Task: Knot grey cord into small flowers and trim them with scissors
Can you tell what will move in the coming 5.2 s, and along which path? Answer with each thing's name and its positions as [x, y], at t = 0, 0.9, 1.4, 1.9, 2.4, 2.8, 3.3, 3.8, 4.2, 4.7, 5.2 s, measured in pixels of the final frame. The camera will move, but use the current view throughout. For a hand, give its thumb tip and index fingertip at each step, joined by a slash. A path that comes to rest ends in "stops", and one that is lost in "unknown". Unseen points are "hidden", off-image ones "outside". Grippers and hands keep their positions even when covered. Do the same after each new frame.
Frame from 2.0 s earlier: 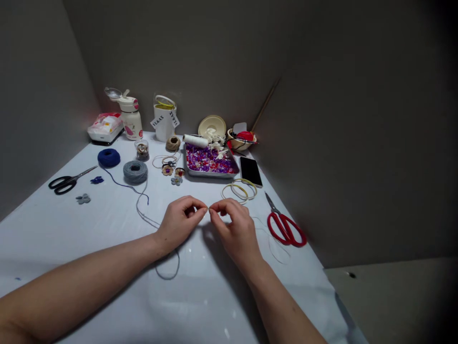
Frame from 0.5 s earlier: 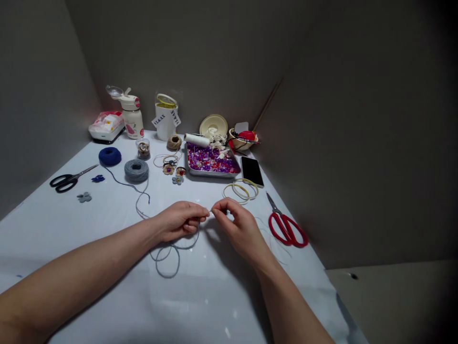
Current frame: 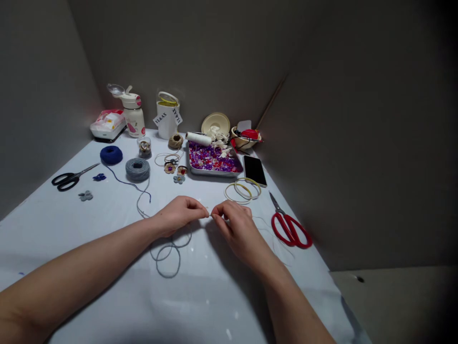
right hand: [214, 214]/[213, 219] [215, 216]/[213, 223] [215, 216]/[213, 222] [215, 212]/[212, 218] [212, 206]/[209, 209] [213, 206]/[210, 211] [216, 209]/[214, 214] [214, 209]/[212, 213] [214, 209]/[211, 214] stops

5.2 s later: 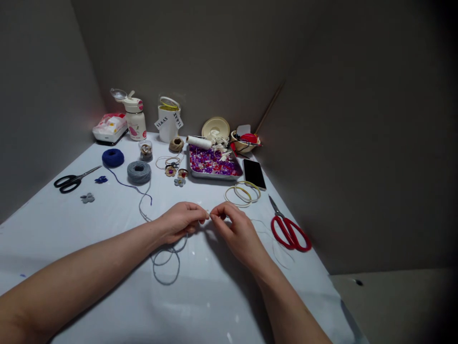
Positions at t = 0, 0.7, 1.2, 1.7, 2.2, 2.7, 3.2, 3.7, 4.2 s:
grey cord with small knotted flower: [210, 216] [209, 225] [210, 225] [209, 211] [208, 212] [210, 219] [209, 226] [208, 209] [208, 210]
left hand: [211, 217]/[205, 219] [206, 226]/[208, 230] [207, 224]/[209, 228] [208, 211]/[207, 214] [209, 211]/[208, 215] [205, 217]/[210, 221] [206, 225]/[210, 231] [207, 207]/[207, 210] [208, 208]/[208, 212]
right hand: [213, 215]/[212, 220] [214, 223]/[212, 231] [217, 221]/[212, 229] [214, 210]/[212, 213] [213, 210]/[210, 215] [213, 218]/[212, 224] [213, 225]/[213, 233] [212, 210]/[209, 212] [211, 208]/[209, 213]

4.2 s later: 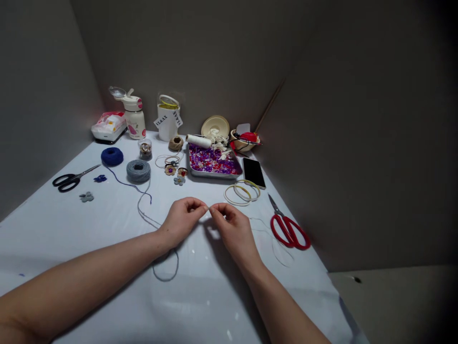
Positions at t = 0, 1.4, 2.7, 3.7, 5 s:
grey cord with small knotted flower: [208, 208] [211, 209] [210, 215] [207, 207] [208, 226]
left hand: [207, 207]/[207, 210] [208, 209]/[208, 213] [206, 214]/[209, 218] [206, 206]/[206, 209] [205, 223]/[208, 228]
right hand: [211, 207]/[209, 212] [216, 209]/[213, 212] [214, 216]/[212, 220] [210, 207]/[207, 210] [212, 223]/[211, 229]

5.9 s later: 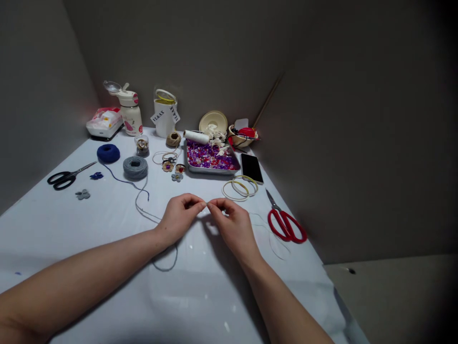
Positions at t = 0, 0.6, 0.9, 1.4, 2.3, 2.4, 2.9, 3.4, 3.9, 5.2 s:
grey cord with small knotted flower: [206, 204] [209, 205] [207, 209] [206, 216] [208, 205] [208, 205] [208, 213] [208, 205] stops
left hand: [206, 203]/[206, 206] [206, 207]/[207, 208] [203, 210]/[207, 212] [202, 214]/[207, 218] [206, 204]/[207, 207] [206, 205]/[207, 207] [203, 212]/[207, 215] [205, 206]/[206, 210] [206, 202]/[205, 205] [204, 202]/[205, 206]
right hand: [210, 204]/[207, 207] [213, 204]/[211, 208] [212, 209]/[210, 213] [210, 213]/[208, 219] [209, 203]/[208, 209] [210, 203]/[210, 209] [212, 213]/[209, 217] [214, 206]/[210, 209] [208, 202]/[206, 206] [212, 203]/[209, 205]

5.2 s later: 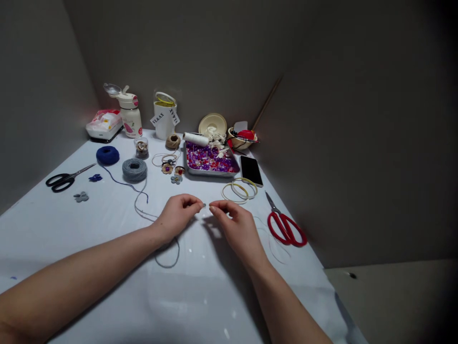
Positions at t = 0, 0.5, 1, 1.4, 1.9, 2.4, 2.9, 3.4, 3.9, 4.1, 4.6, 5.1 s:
grey cord with small knotted flower: [205, 204] [207, 207] [204, 214] [203, 220] [204, 203] [206, 206] [207, 213] [206, 225] [204, 205] [204, 205] [208, 208] [208, 214]
left hand: [204, 204]/[204, 208] [205, 208]/[206, 210] [199, 214]/[204, 216] [199, 217]/[203, 222] [204, 202]/[203, 206] [205, 206]/[205, 209] [204, 212]/[207, 216] [201, 223]/[205, 228] [203, 203]/[203, 207] [204, 204]/[204, 208] [207, 209]/[207, 214] [206, 213]/[207, 217]
right hand: [211, 206]/[209, 208] [210, 206]/[207, 211] [208, 212]/[206, 218] [207, 218]/[205, 224] [209, 205]/[206, 206] [207, 205]/[207, 212] [210, 210]/[210, 218] [211, 225]/[210, 232] [207, 206]/[205, 208] [206, 205]/[204, 209] [210, 204]/[210, 210] [209, 211]/[211, 220]

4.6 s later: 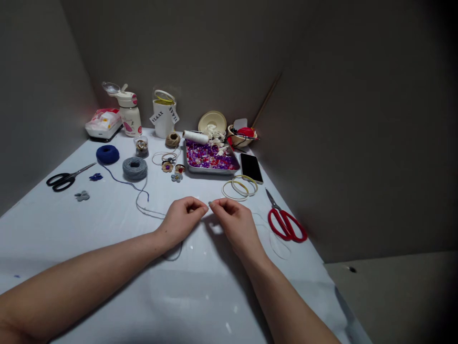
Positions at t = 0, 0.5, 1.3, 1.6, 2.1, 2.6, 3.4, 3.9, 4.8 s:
grey cord with small knotted flower: [208, 205] [209, 211] [206, 202] [207, 205] [208, 210] [207, 220] [207, 203] [209, 209] [206, 201]
left hand: [208, 207]/[208, 211] [207, 211]/[208, 215] [207, 202]/[205, 204] [208, 205]/[206, 207] [205, 210]/[208, 213] [204, 219]/[208, 224] [207, 203]/[206, 206] [208, 209]/[210, 212] [206, 200]/[205, 204]
right hand: [211, 202]/[210, 208] [210, 209]/[211, 218] [211, 202]/[209, 205] [208, 203]/[206, 207] [211, 207]/[210, 214] [209, 219]/[211, 227] [208, 202]/[206, 206] [211, 206]/[211, 214] [209, 203]/[206, 204]

